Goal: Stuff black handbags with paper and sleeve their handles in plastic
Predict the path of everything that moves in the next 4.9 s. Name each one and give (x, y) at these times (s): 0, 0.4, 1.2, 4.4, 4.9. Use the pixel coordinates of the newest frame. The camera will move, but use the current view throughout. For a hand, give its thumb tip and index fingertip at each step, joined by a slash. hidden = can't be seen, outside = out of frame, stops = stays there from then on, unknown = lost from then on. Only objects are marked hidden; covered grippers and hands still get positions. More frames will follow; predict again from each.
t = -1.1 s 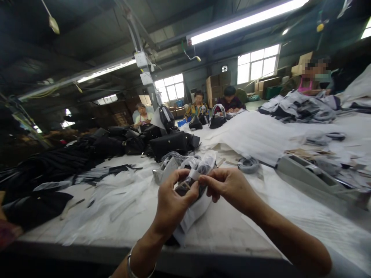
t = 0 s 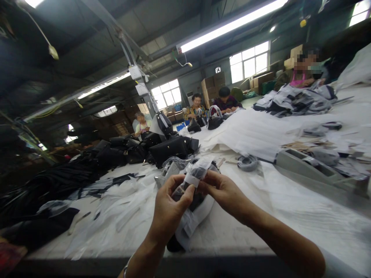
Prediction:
black handbag wrapped in white sheet: (191, 202) (193, 204) (197, 203) (212, 202) (212, 202)
bunch of brown hang tags: hidden hidden hidden (300, 140) (276, 101)
left hand: (193, 185)/(189, 181) (192, 185)/(188, 180) (194, 185)/(182, 175) unknown
right hand: (195, 183)/(191, 180) (197, 182)/(192, 180) (198, 178)/(195, 168) (314, 125)/(300, 125) (286, 85)/(278, 78)

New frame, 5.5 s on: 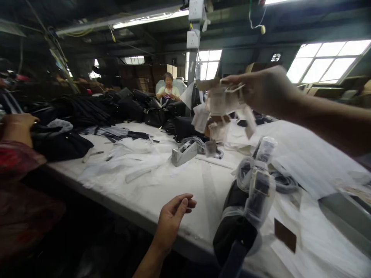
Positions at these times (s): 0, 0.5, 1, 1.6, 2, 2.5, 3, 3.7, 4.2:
black handbag wrapped in white sheet: (245, 212) (245, 212) (245, 212) (245, 212) (245, 212) (245, 212) (245, 212) (245, 212) (238, 203)
bunch of brown hang tags: (221, 112) (267, 232) stops
single brown hang tag with string: (285, 234) (285, 234) (322, 232) (370, 230) outside outside outside outside (301, 261)
left hand: (188, 199)/(192, 197) (189, 199)/(190, 196) (211, 198)/(207, 192) (347, 224)/(335, 201) outside/(364, 205) outside outside/(367, 180) (353, 199)/(329, 181) (268, 216)/(257, 212)
right hand: (237, 89)/(228, 79) (235, 143)/(225, 138) (294, 250)/(282, 238) (353, 214)/(340, 209) outside/(363, 203) outside/(340, 202) (333, 237)/(315, 220) (355, 236)/(312, 220) (265, 207)/(251, 214)

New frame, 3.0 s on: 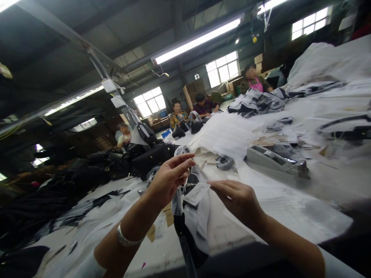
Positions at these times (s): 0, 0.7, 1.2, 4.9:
black handbag wrapped in white sheet: (191, 212) (191, 212) (187, 203) hidden
single brown hang tag with string: (210, 188) (214, 216) (209, 218) hidden
left hand: (194, 162)/(194, 156) (180, 173)/(181, 166) (182, 203)/(186, 204) (203, 184)/(209, 184)
right hand: (214, 190)/(206, 186) (199, 188)/(195, 189) (181, 198)/(183, 208) (245, 95)/(236, 103)

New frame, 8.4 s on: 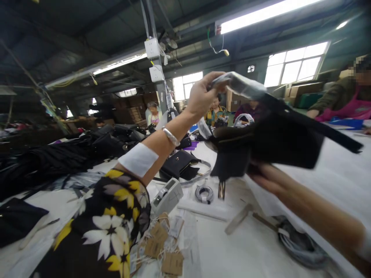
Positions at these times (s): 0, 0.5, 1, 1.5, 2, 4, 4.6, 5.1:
black handbag with gold studs: (270, 143) (206, 137) (206, 137) (206, 137) (206, 137) hidden hidden hidden
black handbag with plastic-sleeved strap: (179, 164) (179, 162) (190, 157) (207, 152) (204, 99) (200, 140) stops
black handbag with open flap and gold clasp: (244, 135) (244, 135) (244, 135) (244, 135) (244, 135) outside outside outside
left hand: (218, 83)/(220, 81) (198, 178)/(195, 174) (200, 144)/(193, 151) (211, 110)/(206, 119) (210, 49)/(212, 63) unknown

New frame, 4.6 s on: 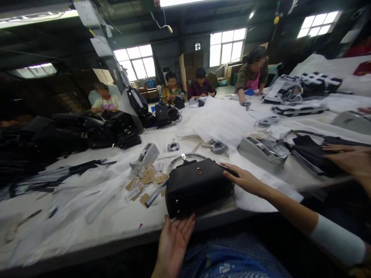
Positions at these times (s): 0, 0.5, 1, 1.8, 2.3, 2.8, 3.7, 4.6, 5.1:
left hand: (174, 214)/(184, 209) (186, 210)/(185, 187) (188, 202)/(196, 186) (194, 212)/(202, 197) (193, 211)/(201, 197) (194, 211)/(201, 196) (197, 215)/(200, 199) (194, 193)/(192, 179) (194, 195)/(194, 185)
right hand: (223, 173)/(219, 164) (227, 192)/(222, 177) (211, 193)/(198, 180) (194, 188)/(196, 187) (201, 148)/(203, 153) unknown

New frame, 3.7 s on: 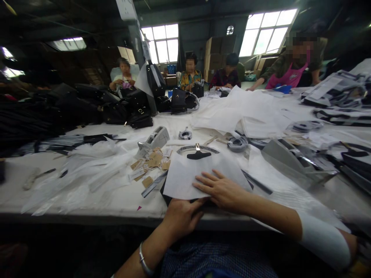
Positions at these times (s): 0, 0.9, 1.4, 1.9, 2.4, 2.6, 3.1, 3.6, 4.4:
black handbag with open flap and gold clasp: (204, 181) (205, 180) (205, 180) (205, 180) (205, 180) (205, 180) (202, 168) stops
white wrapping sheet: (203, 176) (206, 178) (206, 178) (206, 177) (206, 180) (205, 181) (202, 169) stops
left hand: (202, 213)/(208, 197) (202, 188)/(203, 173) (202, 191)/(204, 180) (202, 191)/(205, 181) (202, 198)/(205, 181) (202, 198)/(204, 180) (195, 167)/(197, 165) (197, 170)/(192, 167) (193, 165)/(190, 168)
right hand: (208, 197)/(193, 185) (214, 186)/(206, 172) (215, 186)/(206, 183) (216, 189)/(206, 189) (219, 191)/(206, 182) (219, 192)/(205, 179) (215, 173)/(208, 163) (214, 169)/(212, 166) (215, 166)/(214, 167)

